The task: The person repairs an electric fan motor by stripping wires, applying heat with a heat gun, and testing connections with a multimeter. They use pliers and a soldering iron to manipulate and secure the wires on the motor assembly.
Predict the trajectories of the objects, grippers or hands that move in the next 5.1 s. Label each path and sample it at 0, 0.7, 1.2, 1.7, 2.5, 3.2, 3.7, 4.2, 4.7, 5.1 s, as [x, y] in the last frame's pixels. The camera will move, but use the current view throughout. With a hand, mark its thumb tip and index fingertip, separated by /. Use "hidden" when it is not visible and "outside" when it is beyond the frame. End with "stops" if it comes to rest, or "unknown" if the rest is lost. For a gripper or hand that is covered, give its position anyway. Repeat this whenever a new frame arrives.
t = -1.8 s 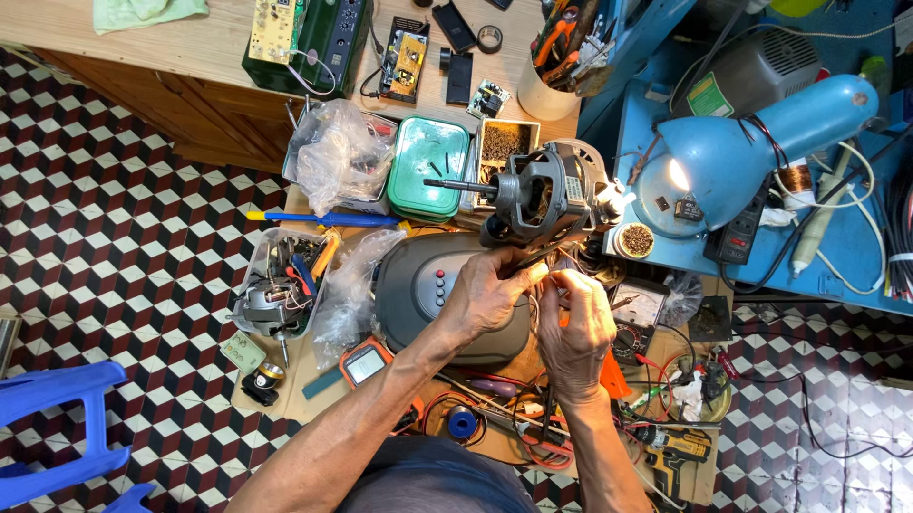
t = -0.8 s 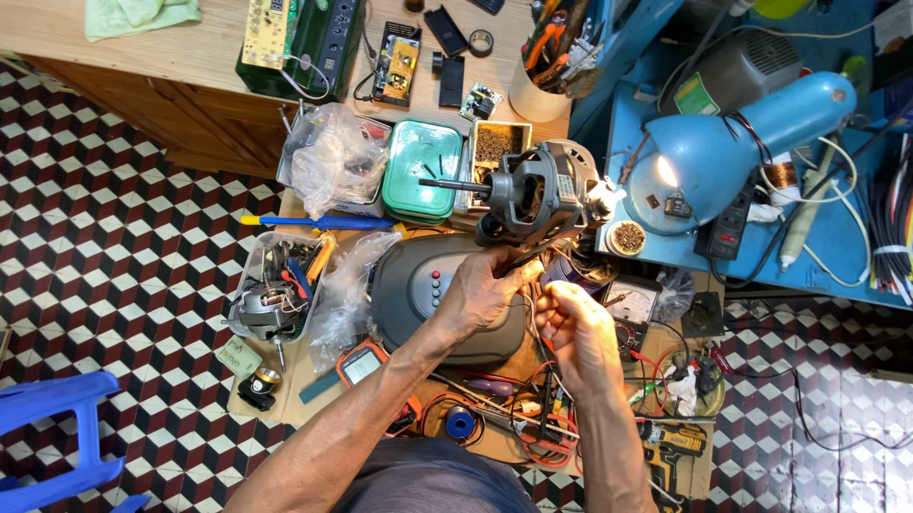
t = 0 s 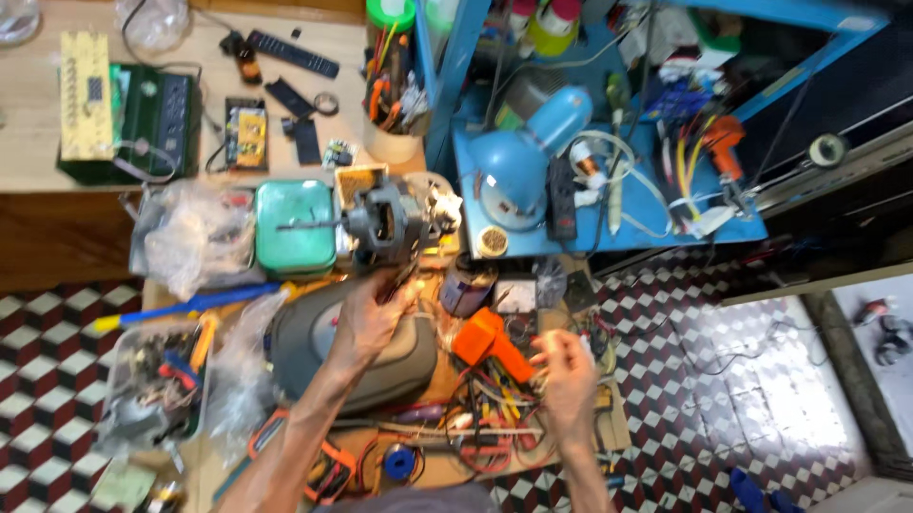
orange soldering gun: [486, 339] [486, 339] [486, 339] [486, 339] [485, 356] [522, 278] [542, 283] [519, 289] stops
blue spool of solder wire: [399, 462] [399, 462] [399, 462] [399, 462] [399, 462] [399, 462] [399, 462] [399, 462] [378, 465] [367, 461]
black-sleeved motor wires: [401, 278] [369, 284] stops
left hand: [418, 283]/[413, 269] [583, 471]/[596, 484] [587, 487]/[607, 485] [540, 473]/[571, 464] [383, 465]/[389, 473] [547, 452]/[560, 438] [520, 468]/[533, 460] [356, 474]/[352, 479] [390, 471]/[378, 473] [394, 468]/[393, 471]
right hand: [551, 333]/[537, 336] outside outside outside [498, 376]/[510, 342] [487, 284]/[490, 282] [509, 287]/[512, 294] [486, 295]/[495, 295] [488, 292]/[493, 289] [493, 290]/[496, 298]

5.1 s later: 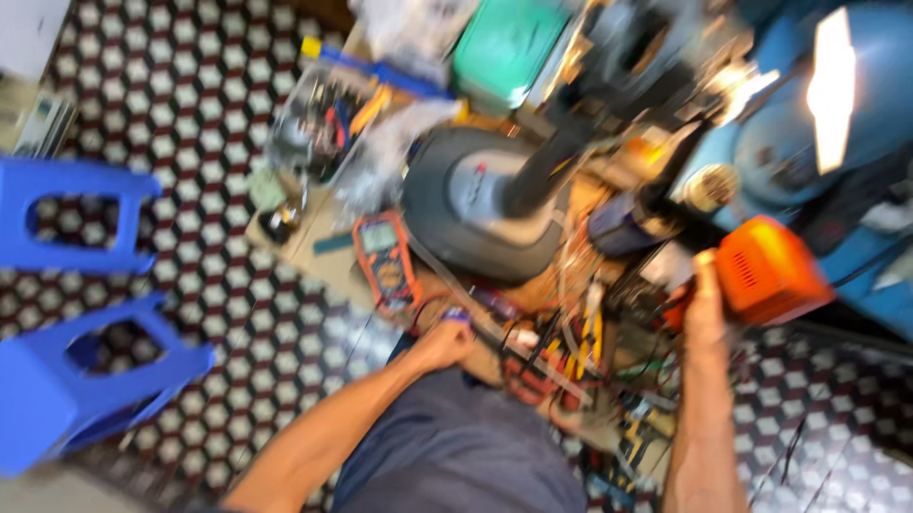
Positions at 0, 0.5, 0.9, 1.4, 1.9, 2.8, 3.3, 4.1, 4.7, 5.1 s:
orange soldering gun: [762, 274] [756, 264] [756, 343] [706, 376] [680, 378] [690, 331] [682, 327] stops
blue spool of solder wire: [456, 318] [462, 319] [468, 320] [470, 313] [473, 305] hidden hidden hidden hidden hidden
left hand: [473, 341]/[469, 342] [474, 333]/[472, 333] [464, 336]/[463, 338] [465, 327]/[469, 327] [484, 332]/[482, 339] [600, 197]/[596, 194] [607, 191]/[603, 184] stops
right hand: [704, 256]/[697, 267] [707, 243]/[721, 244] [690, 313]/[706, 303] [647, 349]/[664, 338] [621, 350]/[629, 346] [629, 298]/[639, 292] [618, 297]/[622, 299] stops

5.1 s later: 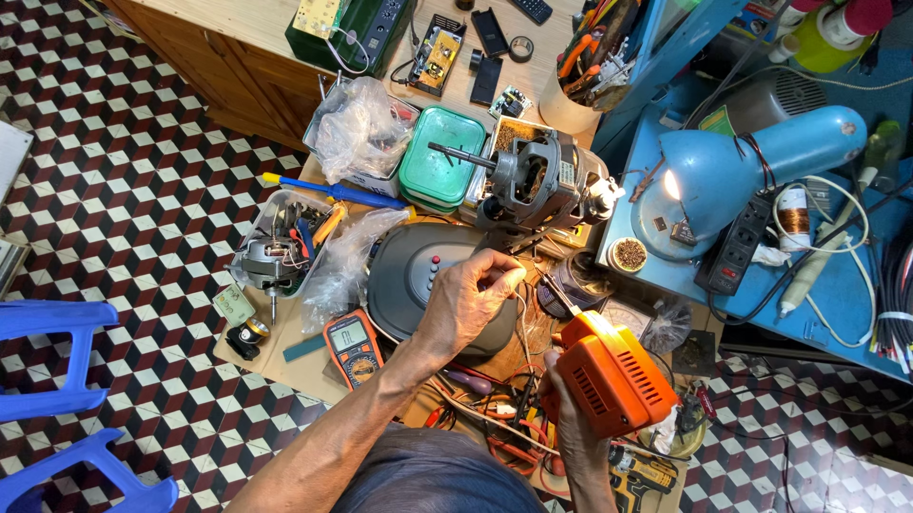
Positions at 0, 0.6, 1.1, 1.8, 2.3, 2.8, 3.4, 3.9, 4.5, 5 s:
left hand: [519, 277]/[517, 268] [518, 276]/[515, 269] [517, 278]/[516, 271] [517, 277]/[514, 270] [516, 277]/[515, 270] [517, 276]/[514, 269] [517, 276]/[513, 267] [518, 273]/[512, 267] [515, 275]/[512, 268] [500, 291]/[499, 288]
right hand: [550, 360]/[551, 368] [547, 358]/[552, 362] [550, 358]/[558, 347] [548, 359]/[555, 349] [549, 360]/[555, 350] [546, 360]/[550, 354] [547, 361]/[552, 351] [544, 359]/[548, 353] [546, 359]/[551, 350] [548, 359]/[553, 347]

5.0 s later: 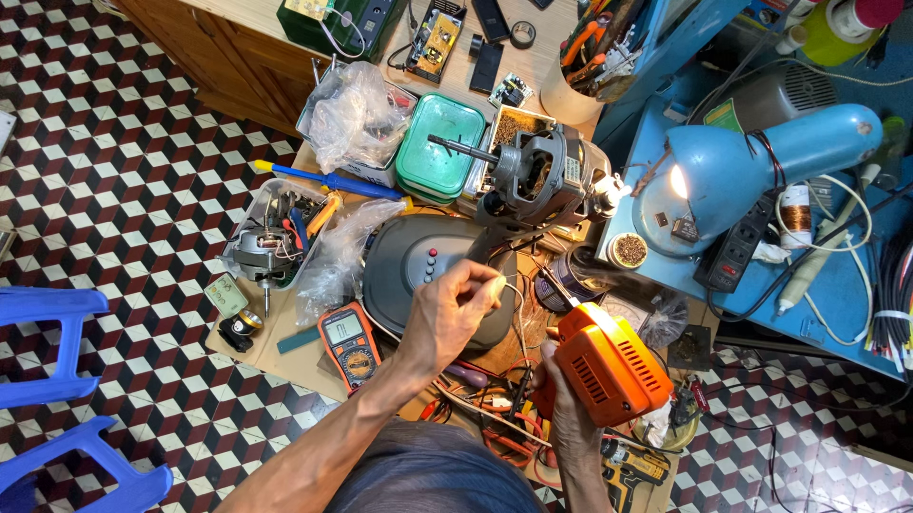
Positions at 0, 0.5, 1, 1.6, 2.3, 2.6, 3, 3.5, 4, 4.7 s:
orange soldering gun: [608, 366] [607, 366] [608, 367] [673, 356] [662, 344] [620, 375] [605, 367] stops
left hand: [499, 284]/[498, 281] [510, 364]/[504, 360] [488, 350]/[486, 342] [479, 288]/[477, 275] [492, 278]/[488, 261] [497, 271]/[500, 269] [507, 260]/[504, 261] stops
right hand: [546, 352]/[552, 340] [545, 349]/[549, 342] [546, 351]/[551, 342] [617, 333]/[627, 323] [612, 331]/[617, 328] [558, 362]/[563, 351] [545, 355]/[552, 337] stops

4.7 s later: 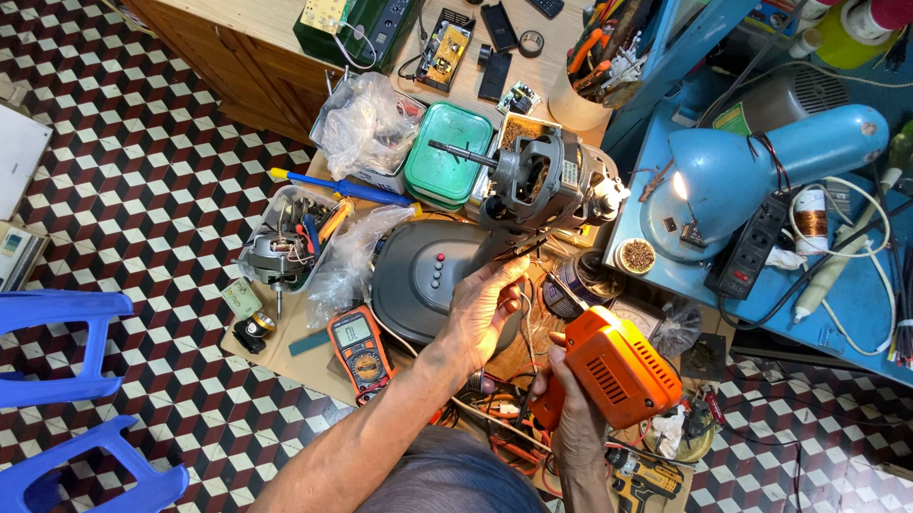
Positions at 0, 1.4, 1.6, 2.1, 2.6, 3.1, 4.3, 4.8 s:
orange soldering gun: [616, 368] [618, 372] [629, 381] [714, 414] [854, 394] [902, 356] [883, 323] [897, 342]
black-sleeved motor wires: [525, 248] [523, 249] [523, 249] [509, 248] [497, 247] stops
left hand: [520, 266]/[517, 265] [520, 265]/[518, 265] [519, 264]/[518, 263] [505, 287]/[516, 290] [493, 348]/[502, 348] [504, 368]/[508, 368] [518, 383]/[524, 380] [481, 364]/[487, 362]
right hand: [553, 355]/[558, 340] [557, 358]/[555, 341] [569, 362]/[568, 344] [677, 419]/[720, 402] [825, 418]/[881, 419] [906, 393]/outside [835, 347]/[888, 350] [822, 404]/[842, 402]

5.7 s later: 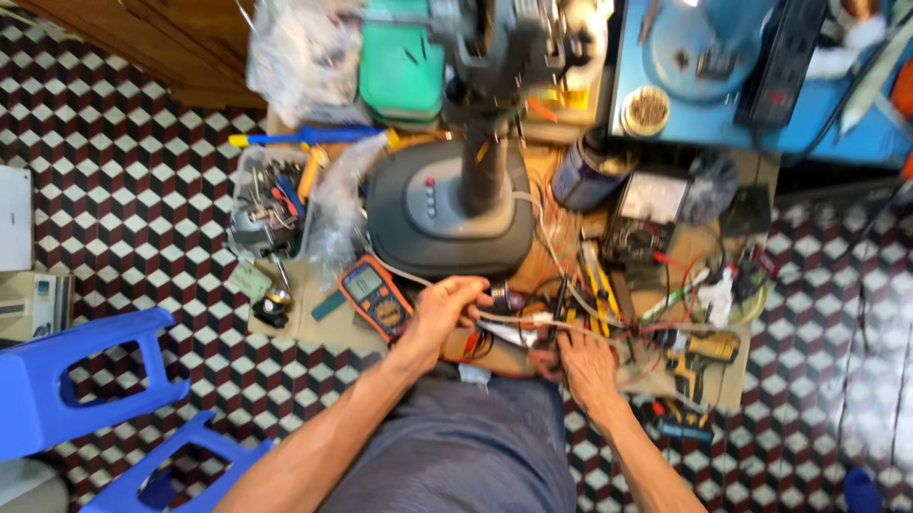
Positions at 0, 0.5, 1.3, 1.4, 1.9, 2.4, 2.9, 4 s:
red-handled scissors: [553, 351] [623, 381] [513, 253] [515, 252] [517, 243] stops
black-sleeved motor wires: [487, 149] [487, 149] [494, 136] [495, 136] [498, 132] [494, 132] [490, 146] [503, 142]
left hand: [477, 284]/[487, 284] [488, 190]/[491, 175] [498, 162]/[501, 136] [499, 162]/[501, 138] [511, 159]/[508, 133] [504, 156]/[498, 134] [485, 160]/[468, 149] [504, 145]/[509, 141]
right hand: [567, 351]/[559, 326] [608, 406]/[619, 389] [515, 236]/[474, 266] [518, 233]/[478, 263] [540, 225]/[478, 258] [536, 222]/[475, 256] [527, 219]/[467, 253] [522, 225]/[476, 255]

